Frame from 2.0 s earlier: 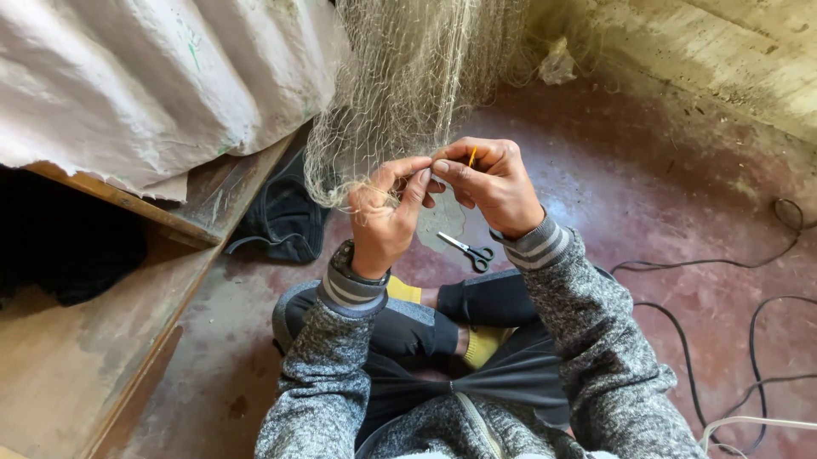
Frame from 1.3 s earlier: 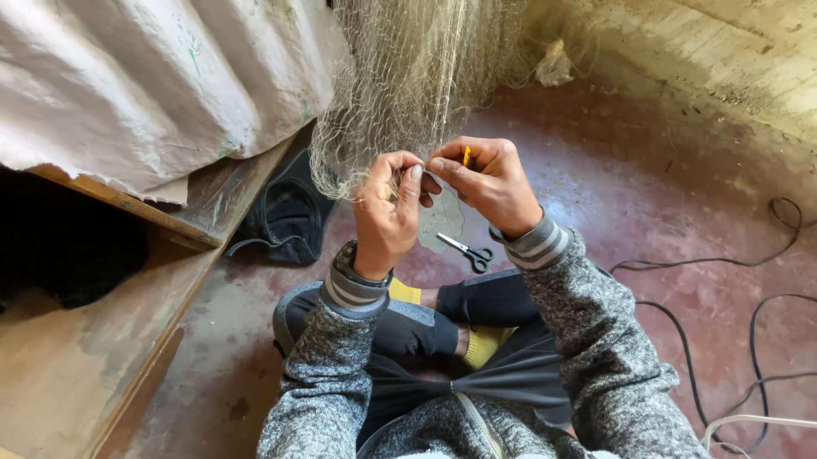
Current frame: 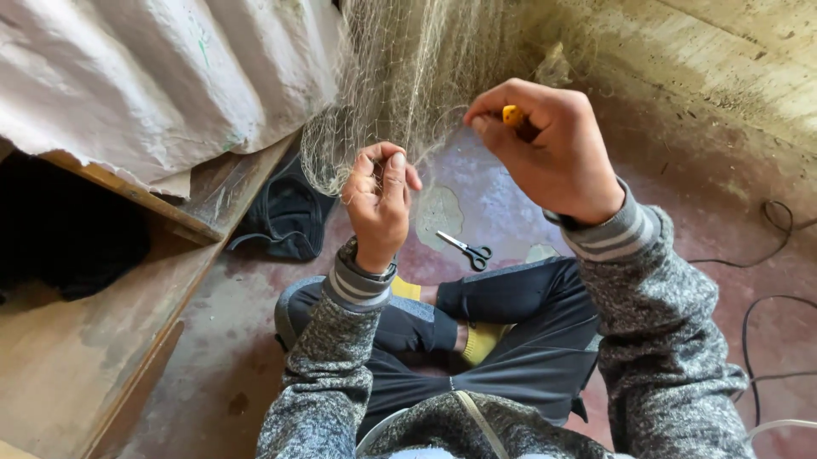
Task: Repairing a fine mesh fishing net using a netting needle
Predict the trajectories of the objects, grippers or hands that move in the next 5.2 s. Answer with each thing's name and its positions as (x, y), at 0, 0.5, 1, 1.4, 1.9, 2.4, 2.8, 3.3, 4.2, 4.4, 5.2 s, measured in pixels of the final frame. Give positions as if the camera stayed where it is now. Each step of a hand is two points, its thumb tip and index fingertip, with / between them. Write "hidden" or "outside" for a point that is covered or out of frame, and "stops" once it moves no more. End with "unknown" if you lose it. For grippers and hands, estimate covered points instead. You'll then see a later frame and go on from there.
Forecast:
yellow netting needle: (512, 116) (544, 208) (555, 121) (479, 145) (459, 150) (459, 132) (464, 119) (476, 106) (485, 105) stops
fine mesh fishing net: (406, 79) (394, 81) (402, 80) (406, 71) (407, 62) (419, 56) (421, 55) (428, 49) (447, 37) (448, 35) (456, 32)
left hand: (395, 157)/(402, 159) (396, 167)/(400, 161) (395, 171)/(404, 169) (398, 168)/(405, 165) (399, 162)/(405, 156) (396, 160)/(404, 148) (403, 158)/(404, 143) (421, 131)/(430, 92) (438, 134)/(423, 112) (443, 128)/(441, 99) (457, 122)/(462, 114)
right hand: (475, 121)/(471, 128) (499, 206)/(490, 209) (521, 125)/(511, 124) (434, 147)/(443, 120) (421, 131)/(420, 128) (442, 132)/(417, 118) (427, 127)/(423, 129) (445, 123)/(445, 127) (451, 122)/(451, 126) stops

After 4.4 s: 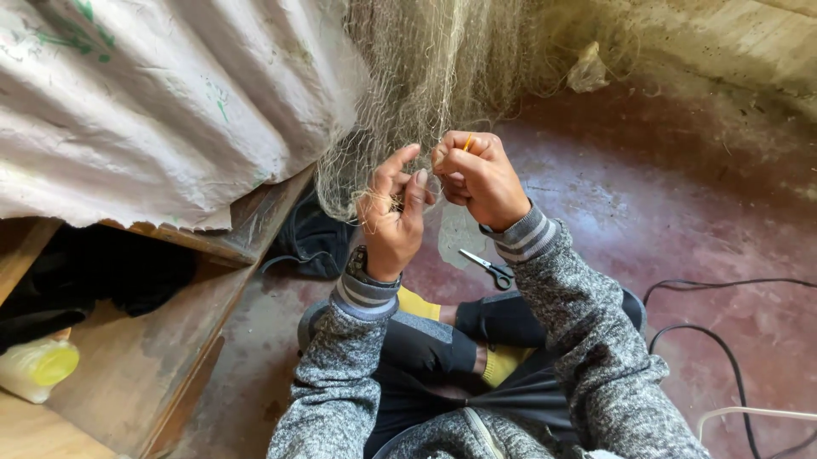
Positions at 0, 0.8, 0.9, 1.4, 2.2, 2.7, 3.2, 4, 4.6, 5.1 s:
yellow netting needle: (468, 144) (470, 148) (468, 147) (468, 146) (469, 149) (496, 171) (568, 234) (517, 208) (473, 187) (454, 181)
fine mesh fishing net: (421, 83) (428, 81) (428, 80) (427, 77) (429, 78) (427, 81) (426, 87) (421, 102) stops
left hand: (419, 174)/(416, 147) (430, 170)/(435, 161) (428, 171)/(432, 162) (421, 175)/(423, 149) (413, 179)/(423, 177) (396, 180)/(408, 178) (392, 183)/(402, 180) (410, 200)/(415, 192) stops
right hand: (435, 165)/(433, 166) (439, 165)/(436, 169) (438, 167)/(436, 167) (437, 167)/(434, 168) (436, 168)/(436, 171) (451, 175)/(446, 159) (511, 246)/(504, 247) (516, 213)/(498, 207) (460, 185)/(453, 172) (451, 181)/(441, 175)

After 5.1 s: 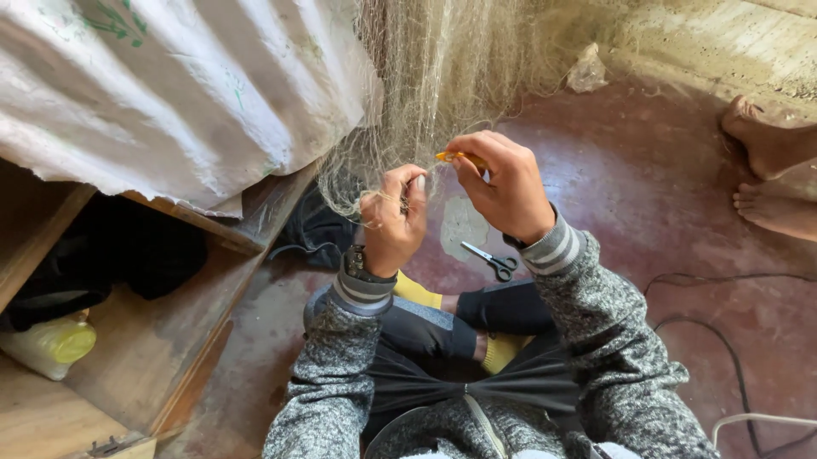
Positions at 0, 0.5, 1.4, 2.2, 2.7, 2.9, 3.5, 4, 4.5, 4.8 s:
yellow netting needle: (460, 158) (459, 178) (477, 200) (468, 228) (466, 229) (459, 231) (453, 235) (466, 205) (434, 174) (431, 168)
fine mesh fishing net: (431, 87) (431, 89) (434, 87) (442, 80) (446, 81) (444, 80) (448, 79) (445, 77) (436, 74) (434, 77)
left hand: (418, 179)/(422, 172) (417, 178)/(421, 174) (419, 182)/(424, 174) (431, 184)/(439, 181) (436, 184)/(433, 177) (439, 181)/(431, 170) (429, 183)/(433, 178) (421, 179)/(423, 182) (412, 178)/(414, 181) (423, 173)/(425, 178)
right hand: (457, 159)/(448, 152) (451, 178)/(444, 170) (436, 194)/(433, 195) (444, 212)/(437, 221) (447, 213)/(440, 219) (444, 214)/(435, 219) (442, 218)/(433, 226) (444, 214)/(434, 181) (435, 175)/(425, 168) (432, 170)/(431, 132)

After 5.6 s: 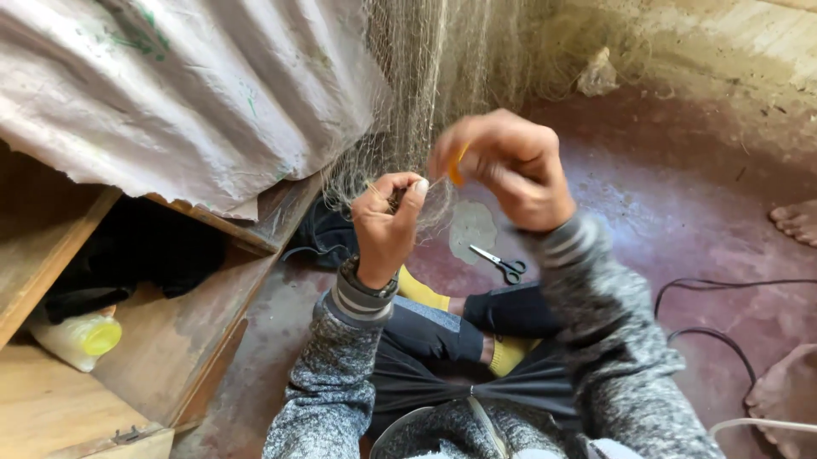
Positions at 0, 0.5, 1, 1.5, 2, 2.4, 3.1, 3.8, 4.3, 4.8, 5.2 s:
yellow netting needle: (456, 167) (434, 168) (452, 169) (428, 187) (539, 239) (515, 246) (515, 203) (517, 210) (429, 147) (436, 149) (442, 147)
fine mesh fishing net: (437, 87) (441, 85) (443, 86) (443, 88) (446, 92) (446, 96) (445, 97) (454, 91) (429, 87) (438, 87) (440, 84)
left hand: (419, 182)/(422, 185) (418, 182)/(419, 185) (423, 184)/(424, 185) (419, 184)/(422, 188) (415, 186)/(418, 185) (411, 186)/(413, 184) (363, 173)/(366, 176) (394, 165)/(398, 162) (392, 168)/(395, 169) (394, 174)/(404, 171) (396, 166)/(400, 157)
right hand: (452, 163)/(451, 179) (439, 165)/(434, 167) (444, 169)/(436, 171) (433, 189)/(421, 192) (499, 241)/(505, 206) (494, 249)/(487, 250) (501, 191)/(492, 186) (493, 204)/(488, 198) (398, 159)/(399, 160) (408, 159)/(406, 160) (412, 157)/(412, 157)

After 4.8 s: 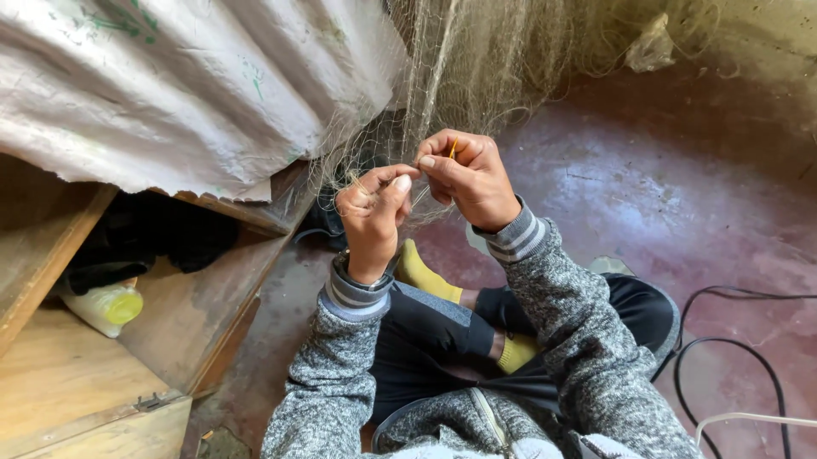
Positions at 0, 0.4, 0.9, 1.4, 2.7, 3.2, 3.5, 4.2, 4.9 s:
yellow netting needle: (453, 150) (460, 150) (466, 149) (472, 167) (579, 126) (581, 229) (541, 243) (475, 205) (490, 232)
left hand: (405, 178)/(416, 174) (406, 171)/(412, 160) (418, 168)/(421, 162) (412, 166)/(418, 163) (401, 173)/(408, 172) (406, 179)/(412, 177) (414, 185)/(417, 183) (416, 186)/(422, 184) (421, 194)/(427, 190)
right hand: (421, 161)/(419, 161) (425, 160)/(426, 160) (431, 159)/(432, 161) (445, 179)/(437, 174) (530, 98)/(520, 106) (542, 207)/(529, 209) (507, 228)/(493, 223) (435, 185)/(427, 183) (454, 205)/(445, 202)

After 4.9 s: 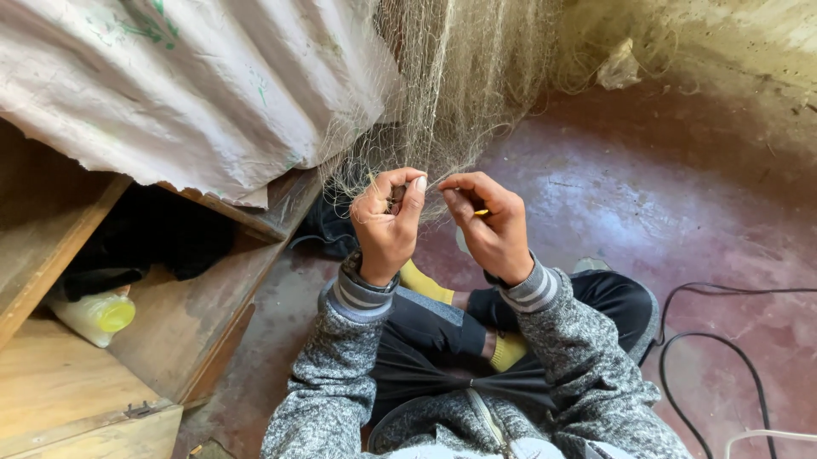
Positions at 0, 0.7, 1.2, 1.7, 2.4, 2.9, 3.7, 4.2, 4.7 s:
yellow netting needle: (481, 212) (481, 157) (454, 155) (448, 156) (418, 160) (439, 165) (469, 171) (465, 188) (515, 165)
right hand: (448, 188)/(441, 186) (483, 164)/(473, 162) (450, 152)/(444, 141) (444, 159)/(444, 149) (424, 156)/(414, 153) (488, 156)/(456, 168) (463, 167)/(455, 148) (473, 181)/(464, 131) (519, 169)/(503, 155)

